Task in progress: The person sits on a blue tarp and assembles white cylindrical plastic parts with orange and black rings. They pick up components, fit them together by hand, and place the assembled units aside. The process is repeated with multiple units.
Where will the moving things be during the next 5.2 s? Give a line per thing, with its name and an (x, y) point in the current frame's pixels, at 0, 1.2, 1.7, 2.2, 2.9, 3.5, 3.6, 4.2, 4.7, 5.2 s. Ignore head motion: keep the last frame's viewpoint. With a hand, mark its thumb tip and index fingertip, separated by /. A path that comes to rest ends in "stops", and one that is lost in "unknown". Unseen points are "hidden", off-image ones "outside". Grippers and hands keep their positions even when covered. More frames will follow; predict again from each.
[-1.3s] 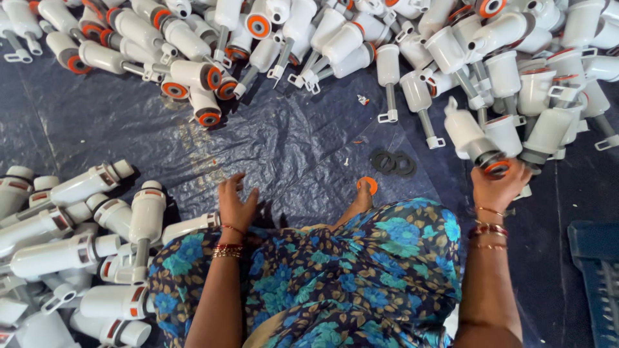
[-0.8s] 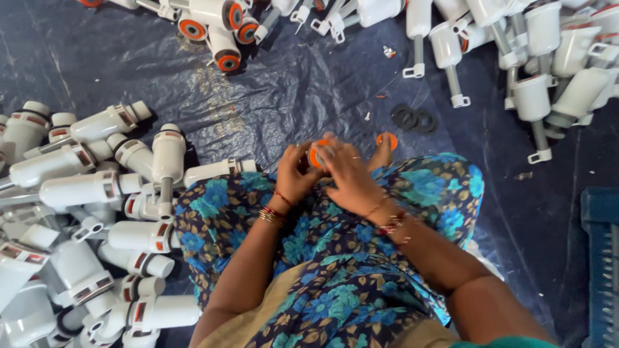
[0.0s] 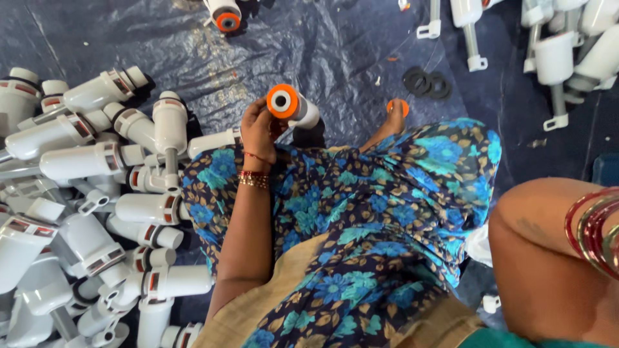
white cylindrical valve with orange ring: (296, 108) (323, 104) (310, 99) (314, 92) (322, 93) (333, 101) stops
blue crate of white plastic parts: (607, 170) (607, 170) (607, 170) outside outside stops
small translucent plastic bag: (478, 246) (478, 246) (478, 246) (478, 246) (478, 246) (555, 206) (567, 190) (405, 164) (425, 184) (429, 233)
left hand: (271, 104)/(272, 94) (316, 129)/(313, 117) (305, 118)/(301, 109) (309, 101)/(307, 98) (320, 110)/(318, 98) (350, 145)/(344, 121) (364, 158)/(362, 123) (417, 180)/(423, 162) (411, 204)/(419, 184) (428, 248)/(423, 243)
right hand: (450, 204)/(447, 154) (330, 124)/(336, 99) (603, 166)/outside unknown

